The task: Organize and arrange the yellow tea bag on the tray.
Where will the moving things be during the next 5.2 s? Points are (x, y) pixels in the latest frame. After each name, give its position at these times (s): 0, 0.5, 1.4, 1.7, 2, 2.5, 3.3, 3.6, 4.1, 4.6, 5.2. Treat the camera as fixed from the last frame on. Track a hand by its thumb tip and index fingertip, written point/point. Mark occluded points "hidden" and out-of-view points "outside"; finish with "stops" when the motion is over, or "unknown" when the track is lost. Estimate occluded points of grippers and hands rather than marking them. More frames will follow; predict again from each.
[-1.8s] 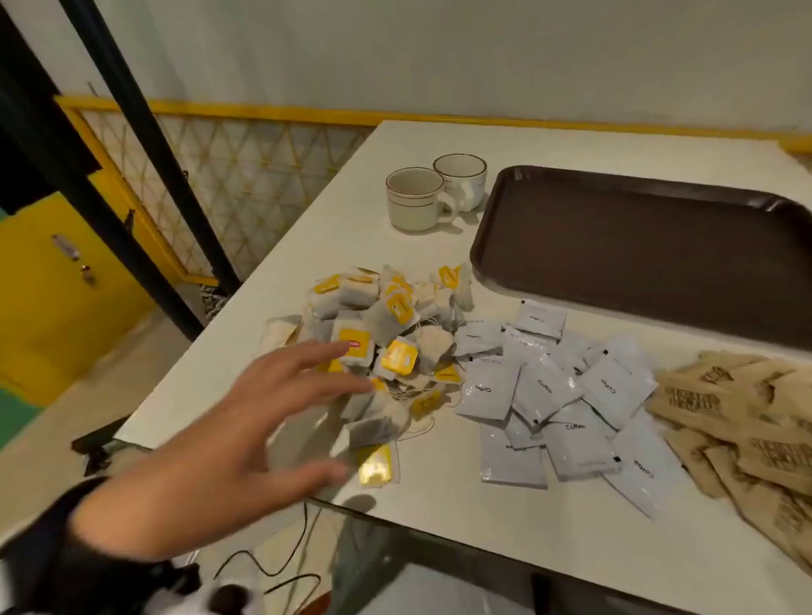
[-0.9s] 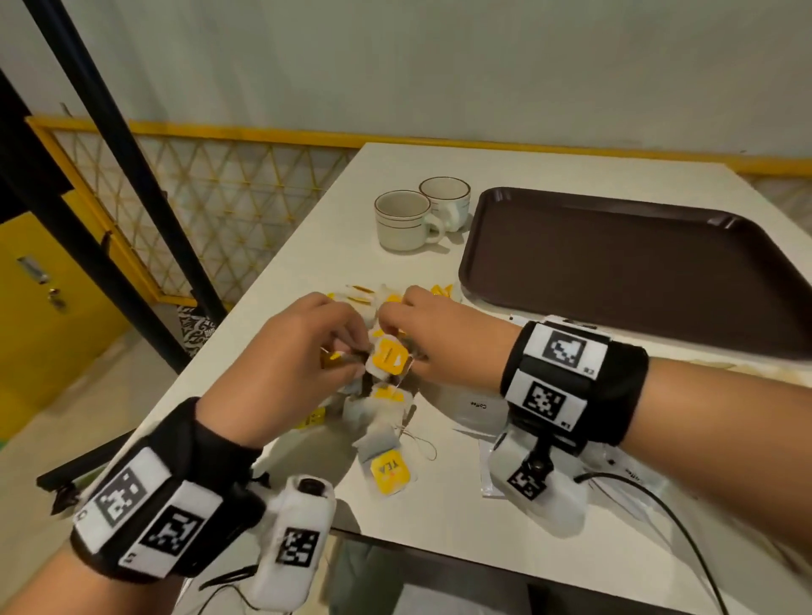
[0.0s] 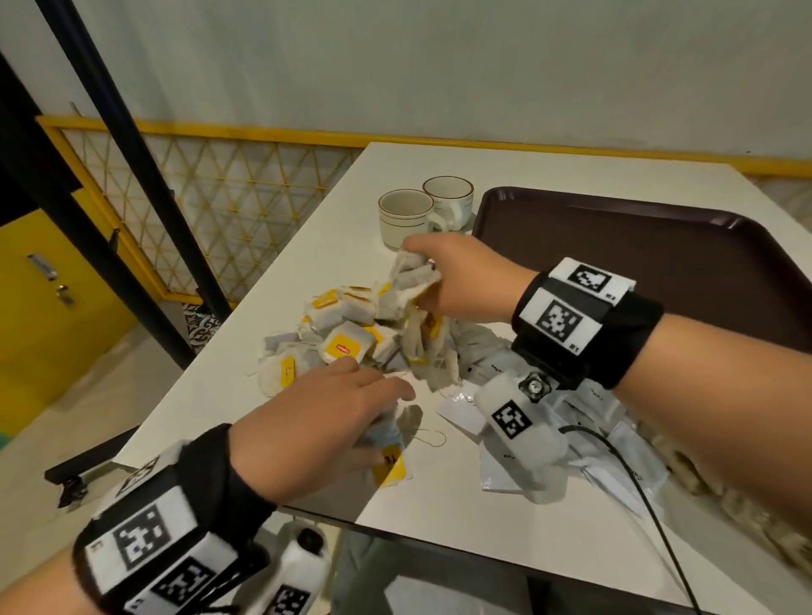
bunch of yellow-tagged tea bags: (419, 298) (484, 261) (642, 202) (614, 250) (616, 271) (598, 276) (606, 277) (598, 282) (600, 288) (614, 296) (601, 191)
single yellow-tagged tea bag: (387, 454) (434, 348) hidden hidden hidden hidden hidden hidden hidden hidden hidden
left hand: (394, 454)/(424, 390) (419, 338)/(421, 329) (600, 208)/(618, 209) (594, 248)/(631, 247) (599, 264)/(636, 268) (587, 251)/(618, 259) (582, 243)/(624, 248) (586, 243)/(615, 247) (607, 259)/(618, 259) (619, 271)/(626, 262) (602, 167)/(610, 163)
right hand: (411, 292)/(412, 283) (455, 254)/(435, 229) (619, 215)/(615, 176) (637, 182)/(599, 204) (635, 225)/(641, 206) (598, 253)/(587, 233) (611, 270)/(628, 253) (621, 275)/(617, 267) (724, 240)/(701, 219) (657, 273)/(645, 261) (661, 130)/(676, 116)

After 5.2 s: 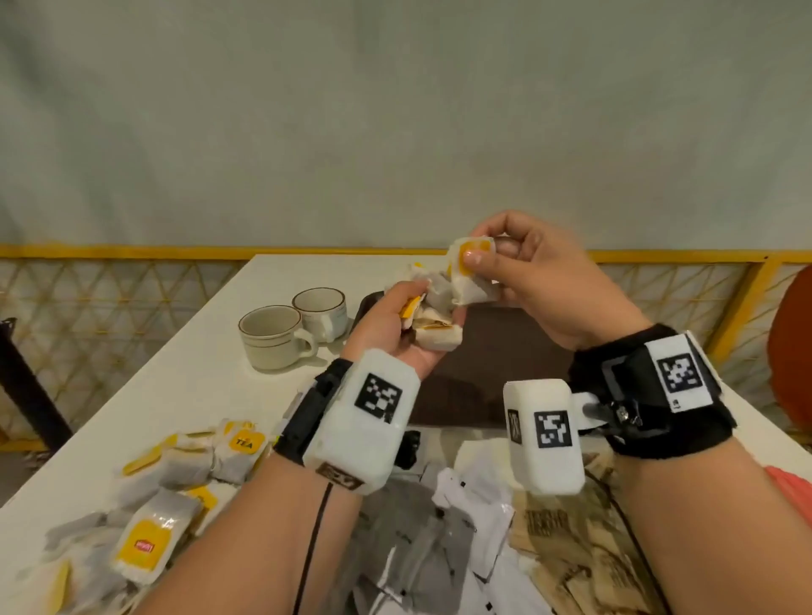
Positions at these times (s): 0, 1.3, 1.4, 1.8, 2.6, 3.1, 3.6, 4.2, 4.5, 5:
bunch of yellow-tagged tea bags: (434, 304) (512, 298) (496, 313) (488, 300) (478, 350) (448, 353) (466, 368) (439, 372) (444, 356) (477, 292)
small bunch of yellow-tagged tea bags: hidden (446, 334) (440, 340) (433, 334) (416, 312) (381, 296) (386, 297) (389, 280) (385, 282) (406, 305)
left hand: (432, 282)/(438, 278) (477, 310)/(493, 288) (479, 308)/(497, 278) (463, 302)/(463, 285) (405, 269)/(413, 276) (380, 265)/(376, 266) (385, 266)/(387, 266) (398, 247)/(391, 241) (392, 243)/(389, 243) (395, 262)/(412, 273)
right hand: (463, 253)/(469, 242) (515, 287)/(500, 269) (503, 301)/(487, 284) (486, 285)/(483, 269) (458, 332)/(450, 322) (437, 331)/(428, 323) (448, 350)/(441, 342) (425, 348)/(417, 338) (431, 337)/(425, 322) (468, 274)/(468, 251)

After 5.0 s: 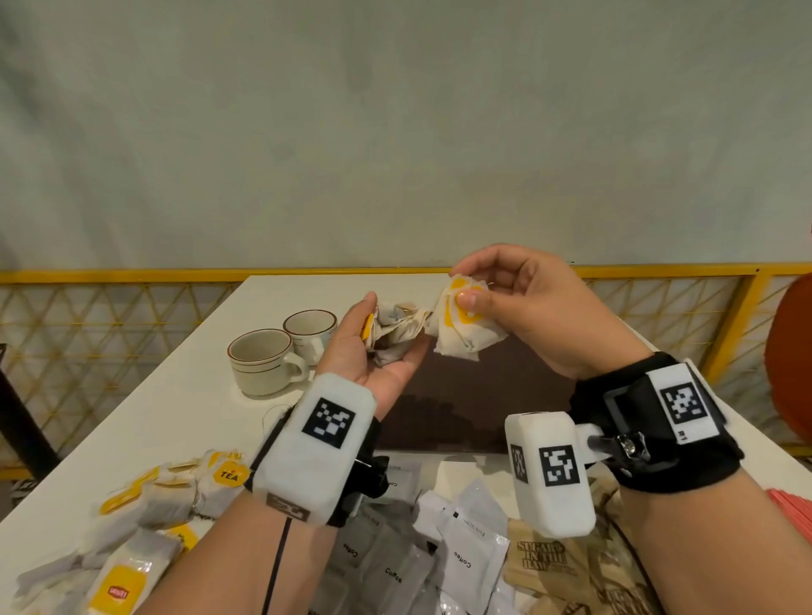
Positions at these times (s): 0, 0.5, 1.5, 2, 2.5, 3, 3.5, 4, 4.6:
bunch of yellow-tagged tea bags: (464, 317) (485, 299) (473, 313) (478, 312) (495, 330) (477, 354) (473, 329) (452, 324) (442, 320)
small bunch of yellow-tagged tea bags: (395, 330) (406, 329) (410, 341) (426, 351) (398, 325) (410, 359) (403, 343) (402, 346) (398, 339)
left hand: (383, 287)/(401, 298) (416, 312)/(405, 297) (426, 320)/(419, 299) (452, 326)/(445, 322) (405, 305)/(403, 305) (441, 335)/(446, 337) (424, 311)/(423, 313) (428, 314)/(429, 315) (416, 305)/(420, 305)
right hand: (455, 299)/(454, 276) (478, 277)/(479, 258) (468, 295)/(468, 275) (468, 297)/(472, 278) (490, 311)/(482, 287) (462, 336)/(453, 316) (471, 307)/(462, 282) (447, 304)/(459, 290) (441, 321)/(447, 301)

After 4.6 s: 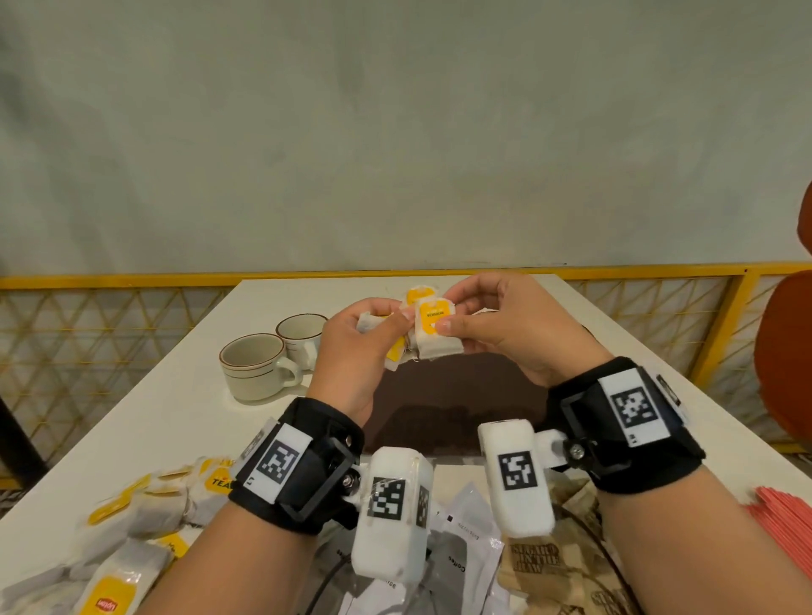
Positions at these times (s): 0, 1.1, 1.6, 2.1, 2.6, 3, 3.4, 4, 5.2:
bunch of yellow-tagged tea bags: (434, 323) (475, 290) (456, 343) (455, 358) (452, 330) (395, 348) (418, 332) (429, 278) (406, 292)
small bunch of yellow-tagged tea bags: (391, 342) (388, 326) (401, 338) (405, 363) (388, 343) (391, 345) (394, 348) (398, 352) (338, 386)
left hand: (408, 308)/(412, 309) (389, 288)/(399, 282) (396, 288)/(421, 305) (423, 306)/(456, 331) (362, 285)/(407, 314) (363, 287)/(393, 310) (373, 281)/(424, 303) (391, 307)/(407, 319) (350, 346)/(351, 362)
right hand: (433, 324)/(439, 305) (474, 284)/(483, 265) (453, 336)/(450, 317) (444, 346)/(439, 330) (453, 320)/(455, 299) (399, 327)/(392, 320) (424, 309)/(415, 307) (452, 261)/(433, 250) (420, 287)/(420, 279)

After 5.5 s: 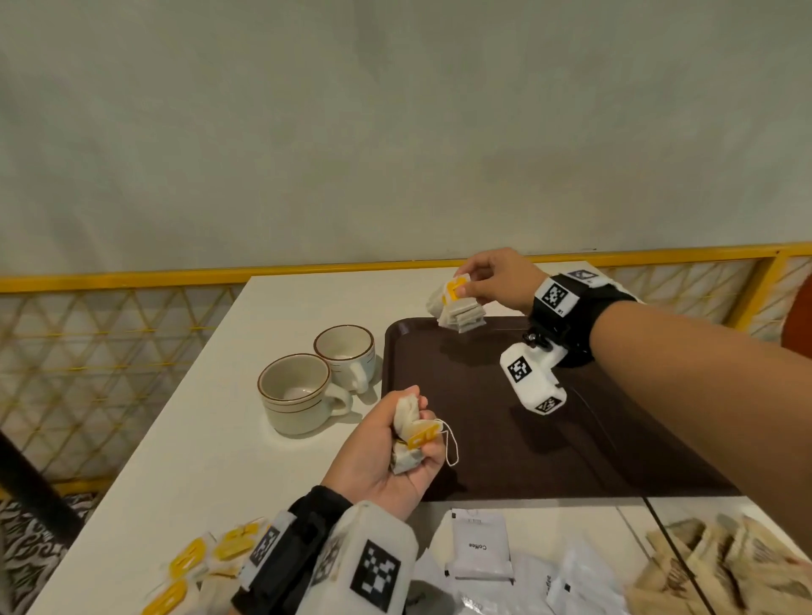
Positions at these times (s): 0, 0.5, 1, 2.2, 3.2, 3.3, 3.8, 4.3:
bunch of yellow-tagged tea bags: (457, 304) (420, 328) stops
small bunch of yellow-tagged tea bags: (414, 434) (403, 423) (399, 424) (444, 450) (491, 429) (493, 423) (491, 406) (483, 427)
left hand: (426, 390)/(428, 405) (416, 381)/(417, 395) (412, 381)/(414, 395) (449, 399)/(456, 403) (462, 351)/(480, 341) (481, 377)/(490, 361) (469, 398)/(468, 385) (464, 400)/(479, 399)
right hand: (457, 290)/(454, 279) (419, 318)/(417, 309) (417, 310)/(417, 294) (455, 245)/(441, 230) (469, 435)/(451, 414) (481, 421)/(473, 413) (500, 455)/(465, 410) (537, 396)/(517, 423)

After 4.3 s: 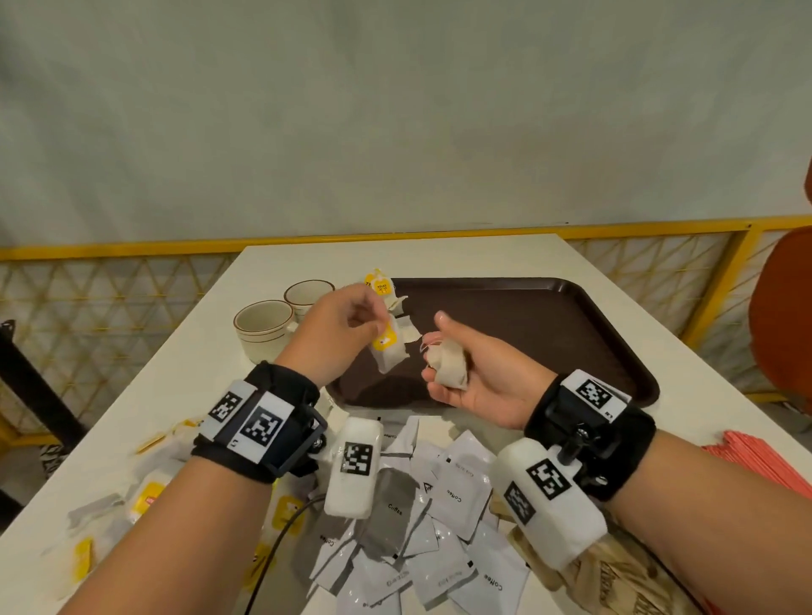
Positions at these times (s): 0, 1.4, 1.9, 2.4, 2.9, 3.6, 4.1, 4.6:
small bunch of yellow-tagged tea bags: (392, 342) (405, 353) (417, 358) (423, 332) (411, 337) (422, 305) (416, 335) (423, 332)
left hand: (380, 323)/(386, 319) (404, 332)/(412, 330) (410, 348)/(415, 335) (380, 314)/(382, 310) (376, 288)/(373, 287) (387, 318)/(386, 316) (393, 340)/(392, 328) (389, 329)/(390, 326)
right hand: (435, 319)/(421, 341) (436, 333)/(443, 331) (417, 362)/(412, 332) (423, 323)/(423, 325) (409, 333)/(414, 334) (420, 297)/(420, 299) (420, 331)/(419, 328) (427, 327)/(425, 326)

